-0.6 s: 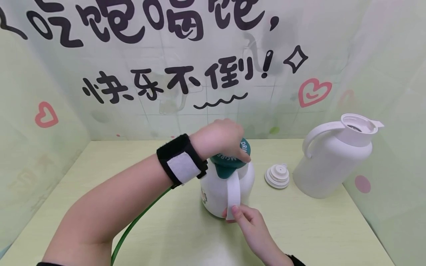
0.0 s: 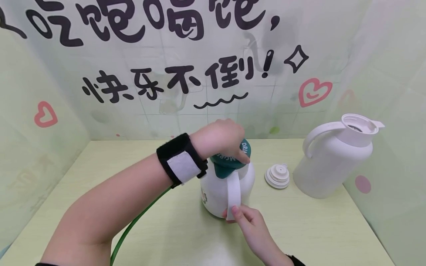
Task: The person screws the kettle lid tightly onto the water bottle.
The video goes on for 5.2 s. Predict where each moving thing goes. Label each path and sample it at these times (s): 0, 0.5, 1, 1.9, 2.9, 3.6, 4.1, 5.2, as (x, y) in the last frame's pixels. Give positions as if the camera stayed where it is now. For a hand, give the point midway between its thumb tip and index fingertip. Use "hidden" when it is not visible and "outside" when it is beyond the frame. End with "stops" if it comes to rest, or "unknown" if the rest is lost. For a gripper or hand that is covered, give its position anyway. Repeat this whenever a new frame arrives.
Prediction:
left hand: (236, 156) (237, 154) (236, 154) (234, 156) (231, 155) (236, 146) (233, 157) (235, 152)

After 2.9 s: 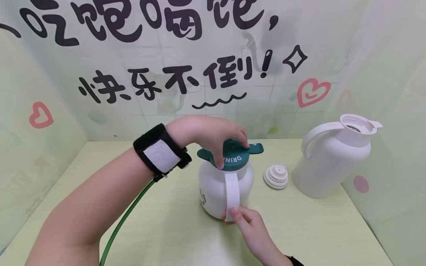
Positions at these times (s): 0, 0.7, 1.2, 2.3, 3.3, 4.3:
left hand: (229, 157) (235, 147) (232, 158) stops

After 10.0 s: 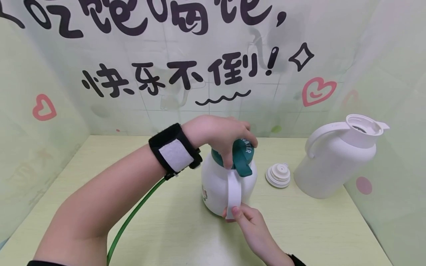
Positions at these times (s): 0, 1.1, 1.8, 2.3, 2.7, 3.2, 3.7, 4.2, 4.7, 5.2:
left hand: (237, 158) (244, 158) (245, 156) (243, 157) (242, 159) (243, 158) (246, 149) (199, 124) (189, 151) (199, 173)

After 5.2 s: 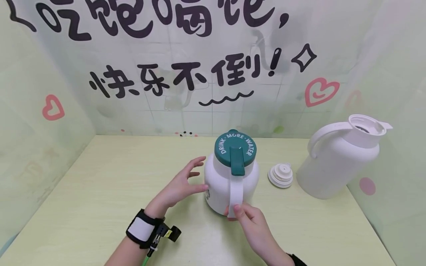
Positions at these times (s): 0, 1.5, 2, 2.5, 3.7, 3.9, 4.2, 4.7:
green kettle lid with white lettering: (235, 149) (229, 146) (208, 122) (179, 96) (169, 100) stops
round white kettle with green base: (232, 185) (227, 182) (207, 160) (183, 136) (174, 134) stops
left hand: (202, 172) (200, 172) (180, 151) (156, 128) (151, 124) stops
right hand: (223, 208) (217, 208) (196, 185) (169, 158) (158, 145) stops

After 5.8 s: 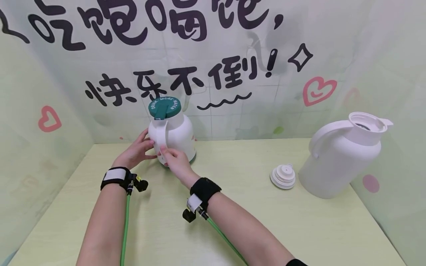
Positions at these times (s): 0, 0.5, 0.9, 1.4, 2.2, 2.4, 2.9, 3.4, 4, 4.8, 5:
left hand: (149, 132) (148, 134) (148, 141) (164, 169) (236, 175) (246, 168) (279, 142) (300, 128) (309, 129) (314, 141) (315, 144)
right hand: (155, 150) (178, 145) (220, 148) (269, 153) (312, 153) (314, 151) (327, 154) (356, 161) (353, 169) (346, 168) (345, 168)

